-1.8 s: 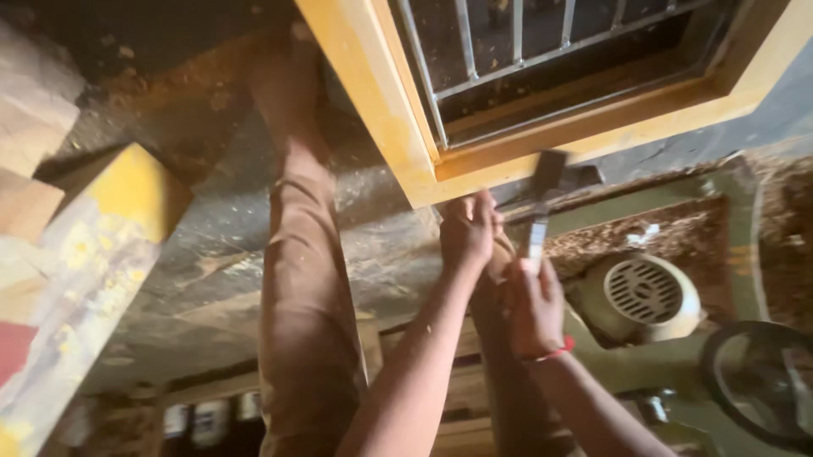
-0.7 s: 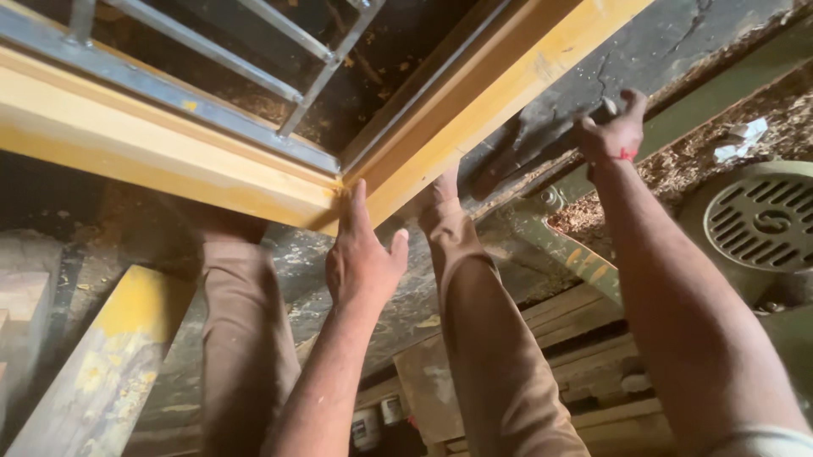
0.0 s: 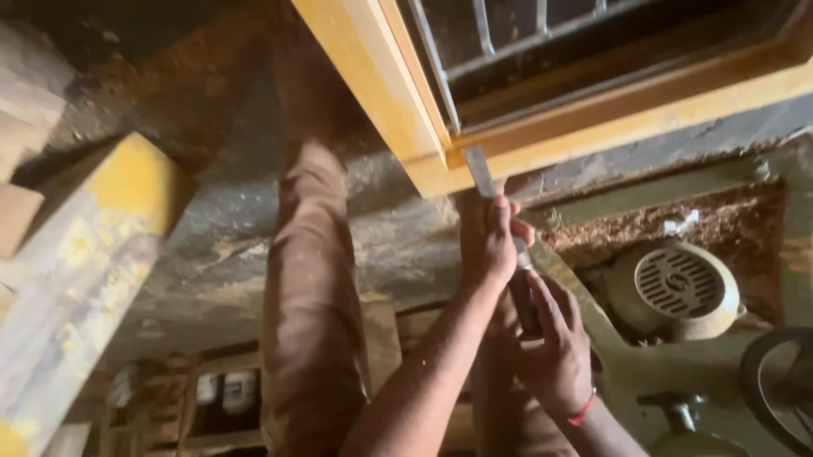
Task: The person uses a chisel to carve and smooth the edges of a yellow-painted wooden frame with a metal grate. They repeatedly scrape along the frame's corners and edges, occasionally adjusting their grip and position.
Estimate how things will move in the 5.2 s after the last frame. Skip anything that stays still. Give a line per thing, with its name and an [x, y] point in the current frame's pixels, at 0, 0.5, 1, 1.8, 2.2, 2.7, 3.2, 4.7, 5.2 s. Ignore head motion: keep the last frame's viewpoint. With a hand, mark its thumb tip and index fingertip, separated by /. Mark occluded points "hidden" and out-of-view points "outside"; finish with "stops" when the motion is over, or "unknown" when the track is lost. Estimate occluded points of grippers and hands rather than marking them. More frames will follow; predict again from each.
steel chisel with round handle: [508, 241] [485, 248] [478, 244] [473, 234] [475, 247] [392, 251] [389, 247] stops
left hand: [501, 200]/[510, 190] [487, 197]/[506, 209] [488, 188]/[499, 204] [480, 172]/[491, 197] [473, 176]/[486, 200] [382, 279]/[359, 228] [385, 263]/[365, 233] [385, 260]/[374, 258] [398, 255]/[389, 255]
right hand: [504, 321]/[536, 274] [509, 286]/[508, 243] [496, 277]/[505, 235] [486, 256]/[489, 213] [489, 276]/[491, 226] [399, 256]/[392, 274] [370, 205]/[351, 213] [359, 198]/[345, 218] [358, 198]/[341, 221]

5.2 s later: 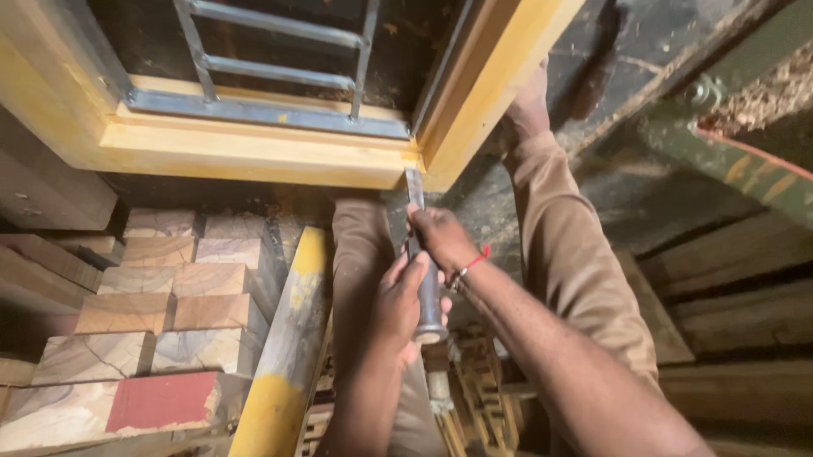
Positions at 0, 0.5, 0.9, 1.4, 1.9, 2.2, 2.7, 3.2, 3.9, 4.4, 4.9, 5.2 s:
steel chisel with round handle: [422, 251] [431, 235] [438, 238] [614, 218] [529, 229] [497, 233] [549, 201] [548, 198] [544, 194] [552, 192] [550, 192] [543, 194]
left hand: [424, 257]/[436, 253] [432, 233]/[441, 238] [435, 245]/[444, 241] [493, 186]/[450, 144] [537, 227]/[517, 192] [520, 218]/[499, 183] [554, 201]/[522, 163] [544, 198]/[518, 161] [541, 189]/[523, 148] [536, 186]/[525, 150] stops
right hand: [415, 209]/[413, 232] [424, 193]/[422, 214] [427, 196]/[428, 217] [614, 191]/[601, 204] [536, 268]/[546, 204] [485, 254]/[476, 218] [552, 203]/[549, 190] [560, 211]/[565, 203] [541, 201]/[546, 184] [567, 197]/[571, 185] [542, 197]/[548, 180] [536, 206]/[544, 199]

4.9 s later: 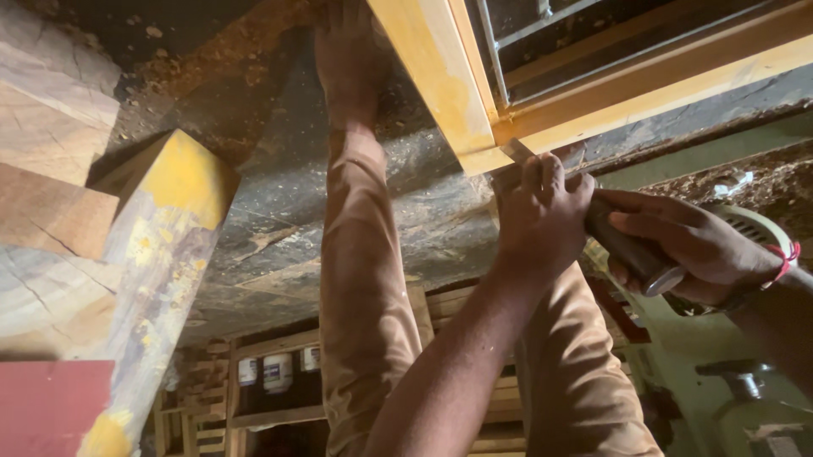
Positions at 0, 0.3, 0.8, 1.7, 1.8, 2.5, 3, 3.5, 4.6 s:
steel chisel with round handle: [594, 216] [581, 215] [542, 221] [571, 223] [571, 221] [516, 208] [535, 221] [507, 204] [458, 235]
left hand: [576, 204]/[586, 173] [563, 207]/[576, 175] [527, 214]/[549, 172] [555, 212]/[566, 185] [555, 220]/[564, 184] [522, 200]/[534, 175] [514, 174]/[509, 176] [494, 161]/[508, 186] [453, 187]/[451, 202]
right hand: [620, 217]/[582, 206] [602, 222]/[573, 220] [550, 229]/[529, 224] [592, 226]/[560, 206] [594, 222]/[566, 203] [523, 222]/[512, 201] [556, 243]/[544, 212] [524, 227]/[511, 205] [490, 249]/[473, 260]

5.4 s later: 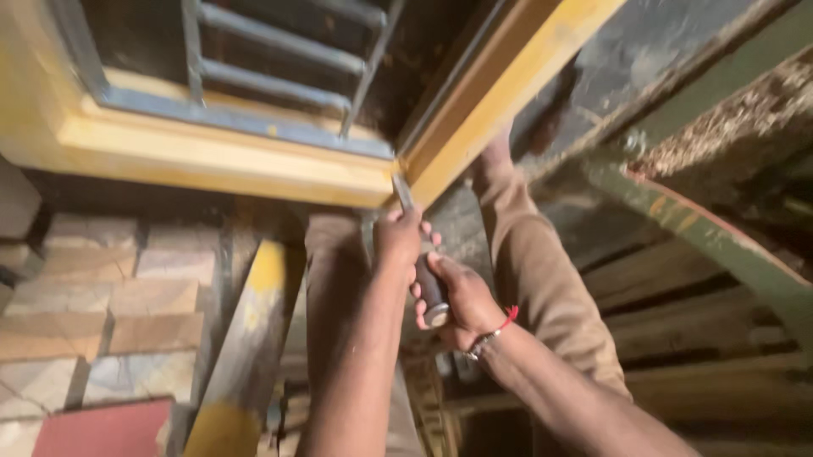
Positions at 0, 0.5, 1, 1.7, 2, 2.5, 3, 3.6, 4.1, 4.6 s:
steel chisel with round handle: [420, 250] [422, 251] [423, 248] [573, 215] [523, 219] [554, 46] [512, 76] [518, 87] [516, 72] [353, 198]
left hand: [420, 205]/[424, 220] [423, 204]/[426, 217] [425, 205]/[429, 214] [441, 207]/[411, 167] [455, 216]/[429, 183] [354, 156]/[325, 162] [364, 161]/[351, 157] [364, 163]/[355, 163] [316, 192]/[303, 178] [376, 204]/[357, 160]
right hand: [431, 254]/[416, 271] [433, 260]/[416, 273] [440, 260]/[424, 273] [560, 258]/[567, 237] [512, 282]/[521, 242] [474, 116]/[467, 106] [457, 132]/[446, 112] [447, 145]/[439, 110] [410, 148]/[411, 84] [477, 116]/[467, 97]

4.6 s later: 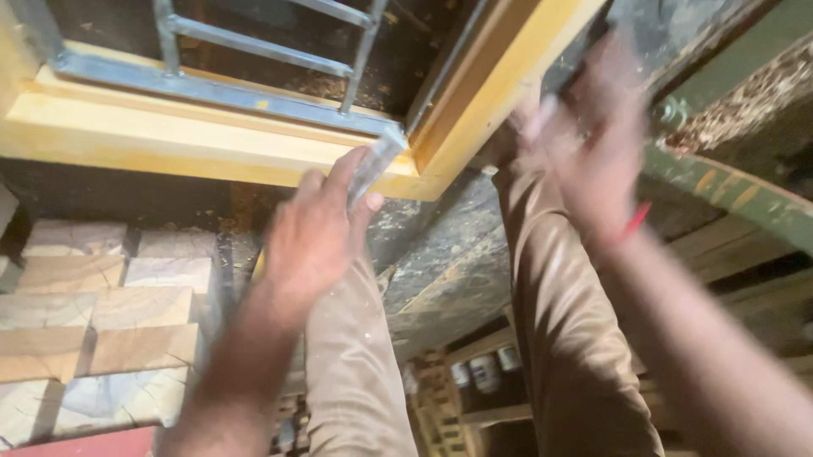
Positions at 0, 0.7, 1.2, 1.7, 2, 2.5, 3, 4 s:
steel chisel with round handle: [349, 190] [284, 146] [278, 139] [299, 133] [302, 141] [282, 142] [308, 147] [295, 151]
left hand: [376, 196]/[353, 146] [354, 174]/[378, 166] [360, 176]/[364, 177] [358, 176]/[354, 179] [363, 173]/[365, 178] stops
right hand: [496, 77]/[482, 57] [498, 74]/[485, 68] [514, 65]/[491, 49] [509, 59]/[490, 51] [516, 54]/[491, 54] [517, 63]/[498, 50] [512, 62]/[488, 56] [506, 68]/[494, 54]

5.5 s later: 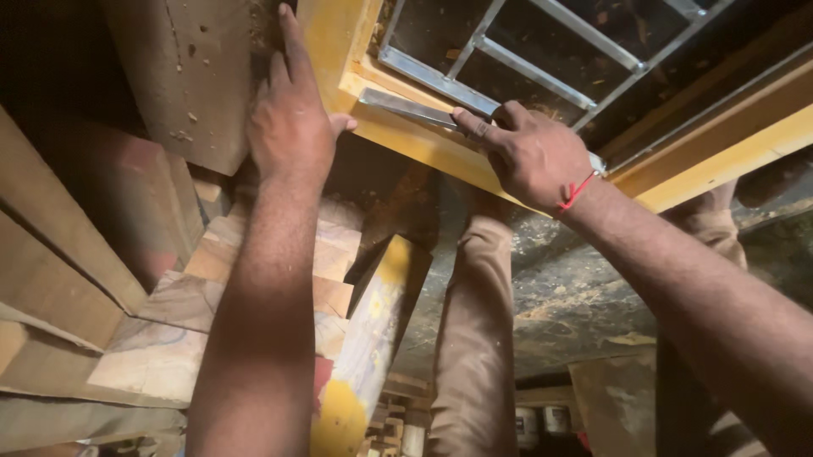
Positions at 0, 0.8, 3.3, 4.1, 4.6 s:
steel chisel with round handle: [457, 123] [481, 126] [398, 54] [337, 184] outside
left hand: [354, 123]/[275, 5] [360, 135]/[293, 23] [418, 38]/[413, 5] [379, 191]/[350, 178] unknown

